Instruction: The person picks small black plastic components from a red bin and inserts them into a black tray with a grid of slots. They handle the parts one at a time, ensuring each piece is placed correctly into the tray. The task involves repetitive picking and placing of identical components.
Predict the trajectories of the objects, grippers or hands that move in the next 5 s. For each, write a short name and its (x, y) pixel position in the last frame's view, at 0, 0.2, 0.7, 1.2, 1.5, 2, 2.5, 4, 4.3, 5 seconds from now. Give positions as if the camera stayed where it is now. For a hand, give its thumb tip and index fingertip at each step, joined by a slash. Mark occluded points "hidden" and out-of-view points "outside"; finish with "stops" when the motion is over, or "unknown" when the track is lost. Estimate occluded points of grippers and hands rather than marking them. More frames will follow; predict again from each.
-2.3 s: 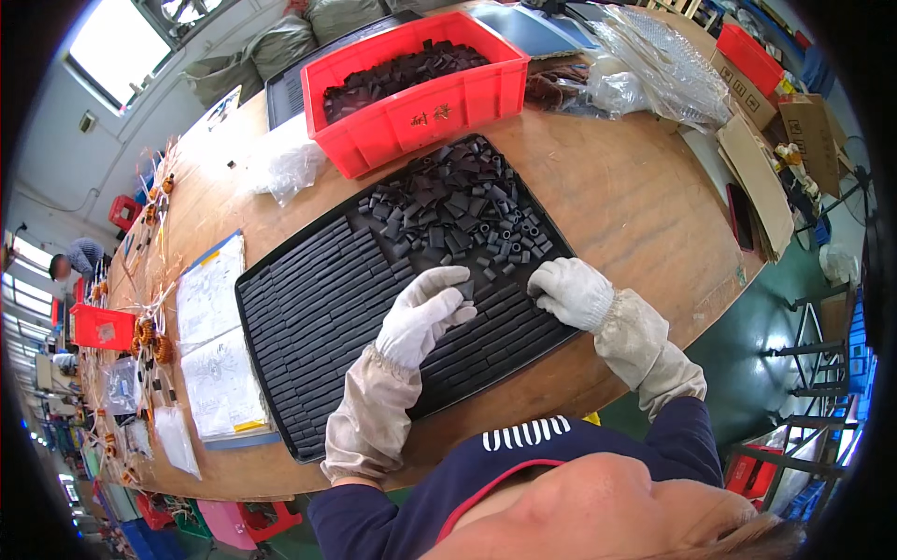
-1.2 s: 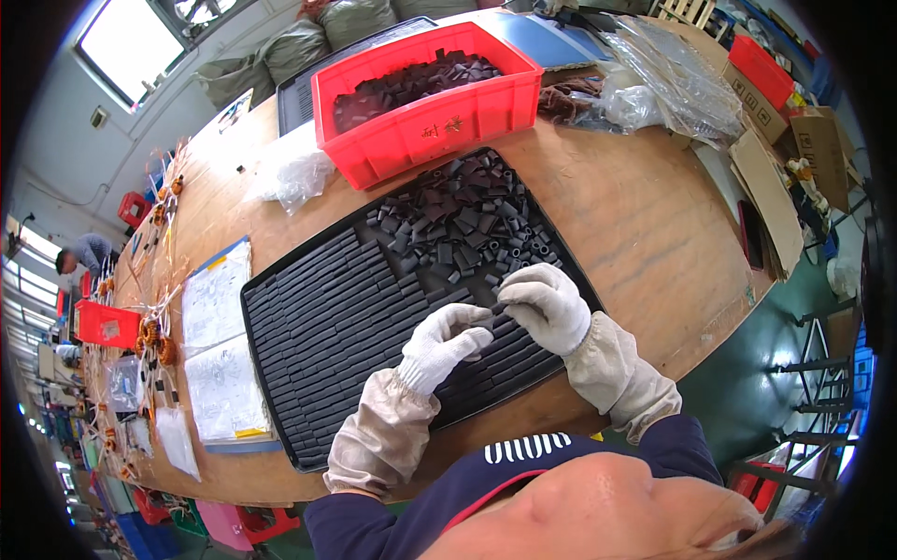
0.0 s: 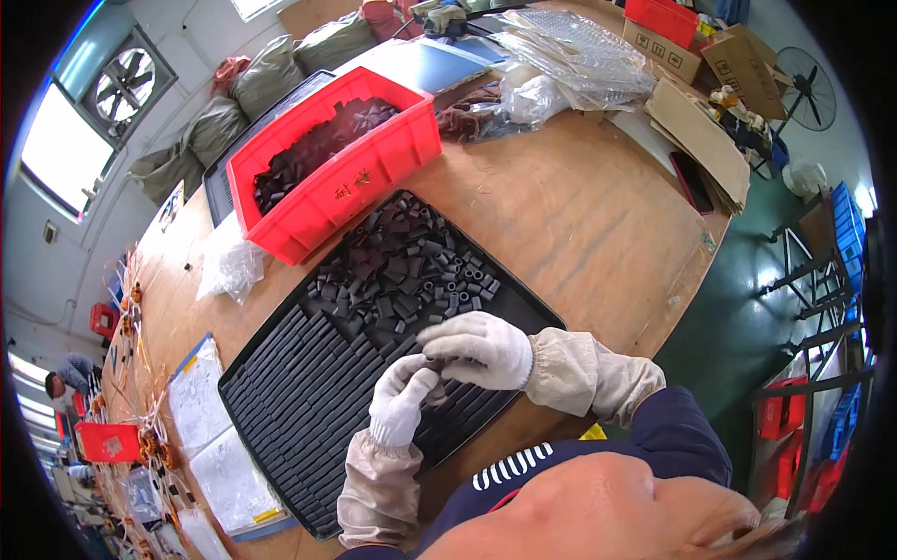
small black plastic pieces: (435, 367) (435, 370) (435, 367) (295, 313) (308, 299) hidden hidden hidden hidden hidden
left hand: (428, 373)/(433, 361) (429, 373)/(435, 361) (433, 372)/(433, 355) (295, 321)/(289, 307) (313, 310)/(307, 297) (325, 309)/(318, 286) (364, 287)/(351, 264) (460, 358)/(456, 335) (457, 354)/(453, 335) (454, 353)/(452, 340)
right hand: (450, 370)/(436, 358) (449, 372)/(437, 363) (449, 370)/(445, 357) (448, 339)/(442, 332) (450, 337)/(444, 330) (449, 337)/(444, 329) (501, 272)/(495, 265) (472, 339)/(451, 342) (473, 328)/(464, 322) (468, 340)/(462, 331)

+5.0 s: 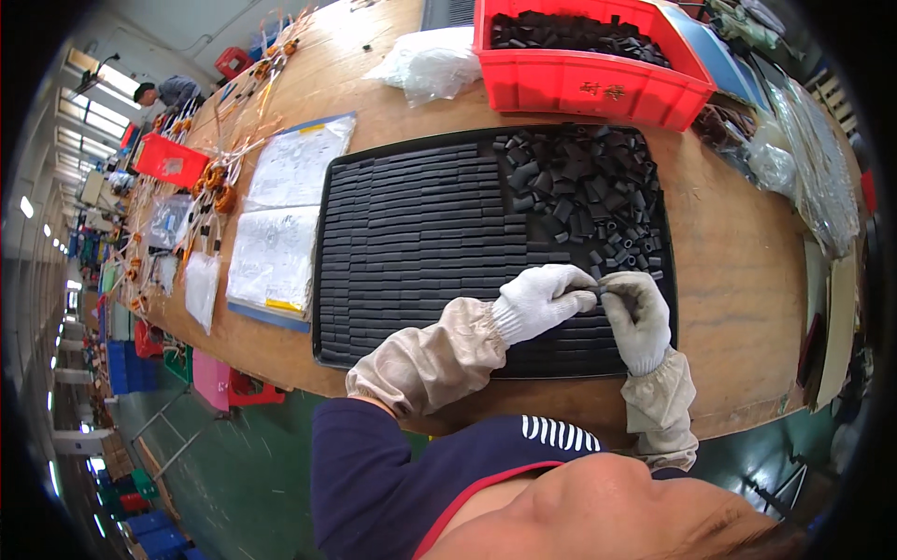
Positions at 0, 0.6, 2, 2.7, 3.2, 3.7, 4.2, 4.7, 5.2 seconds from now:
small black plastic pieces: (596, 290) (576, 283) hidden hidden hidden hidden hidden hidden hidden
left hand: (588, 299)/(590, 286) (569, 292)/(575, 274) (485, 142)/(472, 133) (490, 137)/(480, 128) (494, 143)/(470, 132) (516, 141)/(511, 141) (562, 249)/(576, 242) (586, 275)/(579, 264) (582, 275)/(574, 268)
right hand: (604, 298)/(609, 287) (585, 297)/(594, 287) (586, 289)/(597, 267) (586, 289)/(597, 269) (586, 288)/(598, 268) (587, 291)/(599, 269) (649, 206)/(654, 189) (597, 268)/(592, 260) (591, 284)/(586, 256)

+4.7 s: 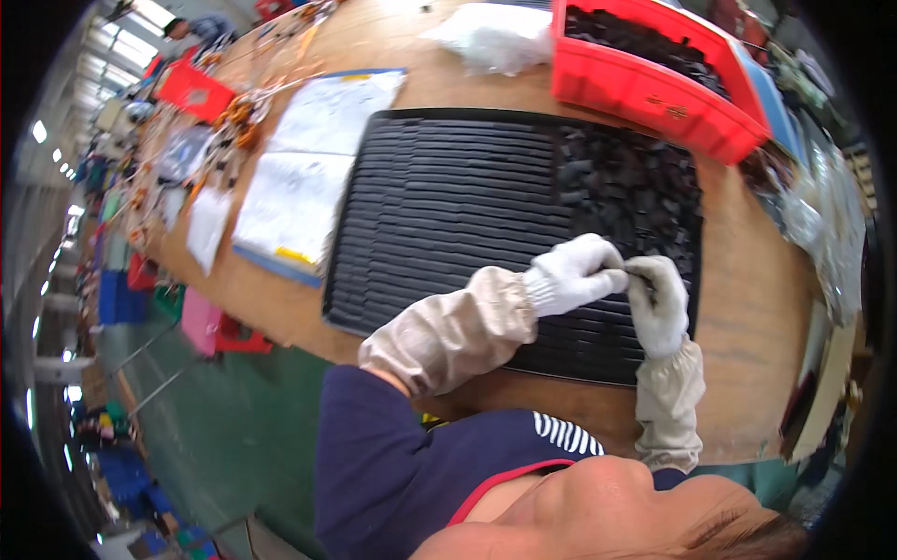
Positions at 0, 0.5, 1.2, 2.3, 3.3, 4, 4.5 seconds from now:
small black plastic pieces: (626, 273) (620, 272) (615, 273) (623, 282) (611, 268) (546, 130) hidden
left hand: (621, 281)/(615, 270) (617, 281)/(609, 272) (607, 265)/(613, 252) (617, 295)/(627, 259) (613, 282)/(620, 246) (540, 134)/(542, 122) (529, 128)/(540, 122)
right hand: (631, 277)/(629, 269) (622, 292)/(626, 264) (621, 286)/(630, 265) (614, 308)/(620, 277) (624, 289)/(623, 263) (612, 280)/(618, 260) (605, 280)/(610, 267)

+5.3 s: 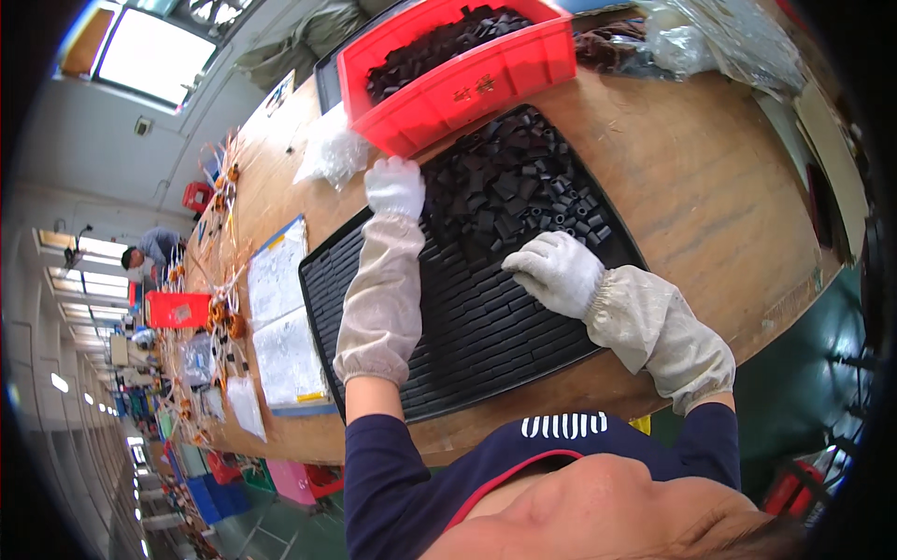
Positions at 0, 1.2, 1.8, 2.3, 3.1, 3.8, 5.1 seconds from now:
small black plastic pieces: hidden hidden (522, 278) (523, 280) (515, 278) (445, 237) (477, 246)
left hand: (418, 180)/(409, 173) (413, 193)/(410, 187) (512, 289)/(520, 268) (514, 290)/(519, 275) (513, 291)/(513, 274) (449, 242)/(435, 232) (477, 257)/(469, 242)
right hand: (519, 276)/(510, 266) (534, 237)/(532, 208) (539, 274)/(519, 267) (540, 265)/(515, 255) (530, 285)/(516, 271) (532, 244)/(517, 233) (466, 180)/(456, 175)

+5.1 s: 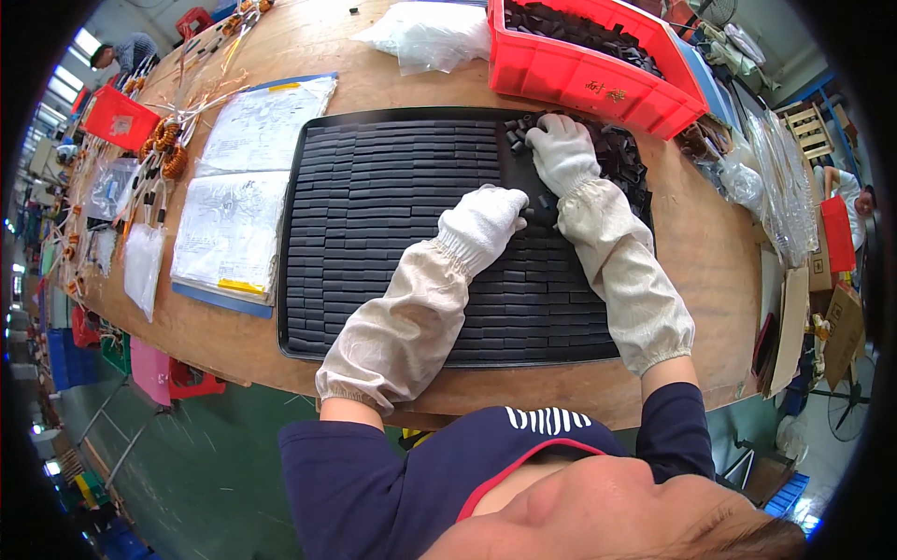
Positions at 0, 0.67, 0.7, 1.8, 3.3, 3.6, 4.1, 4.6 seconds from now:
small black plastic pieces: (526, 213) (522, 204) (517, 195) hidden hidden hidden hidden hidden
small black plastic tube piece: hidden hidden hidden hidden (587, 268) (575, 268) (556, 244) (487, 163)
left hand: (519, 223)/(518, 205) (514, 211)/(514, 189) (513, 206)/(513, 183) (564, 280)/(577, 246) (568, 281)/(571, 263) (566, 278)/(571, 259) (550, 254)/(560, 230) (493, 186)/(505, 171)
right hand: (538, 149)/(534, 139) (553, 217)/(546, 202) (554, 217)/(546, 202) (566, 260)/(570, 234) (593, 279)/(600, 261) (584, 278)/(591, 261) (585, 271)/(598, 254) (644, 246)/(651, 236)

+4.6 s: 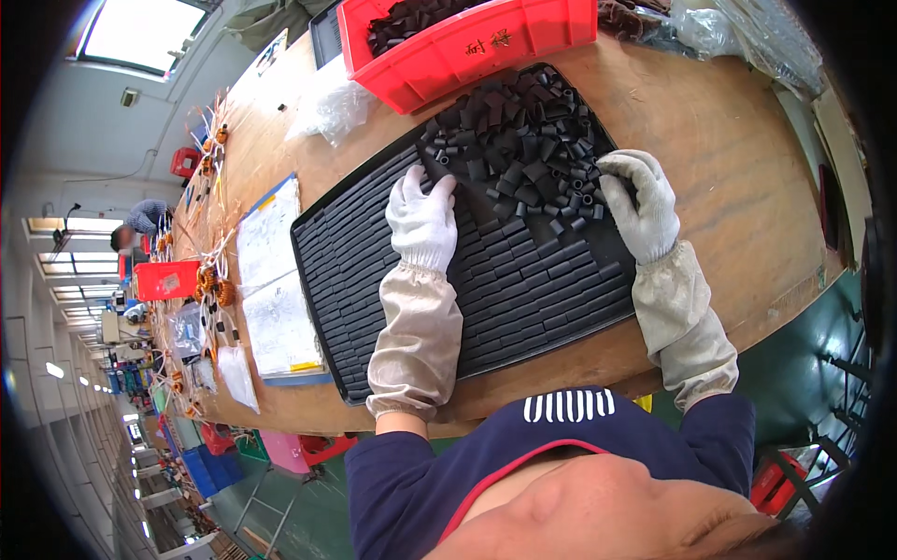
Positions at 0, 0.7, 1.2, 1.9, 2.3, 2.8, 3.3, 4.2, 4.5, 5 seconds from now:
small black plastic tube piece: hidden hidden hidden (566, 200) (553, 222) (548, 246) (540, 246) (489, 211) (455, 202) hidden
small black plastic tube piece: hidden hidden hidden hidden hidden hidden hidden hidden (566, 212) (528, 208)
left hand: (447, 199)/(448, 180) (492, 201)/(482, 189) (528, 225)/(524, 209) (481, 189)/(472, 180) (492, 221)/(494, 222) (543, 266)/(543, 243) (537, 261)/(537, 236) (486, 220)/(485, 198) (476, 224)/(477, 205) (475, 225)/(481, 206)
right hand: (606, 177)/(604, 163) (597, 182)/(594, 170) (562, 228)/(560, 196) (574, 209)/(569, 194) (557, 234)/(552, 216) (567, 252)/(550, 244) (566, 239)/(564, 220) (571, 219)/(563, 196) (578, 214)/(575, 176) (555, 211)/(530, 198)

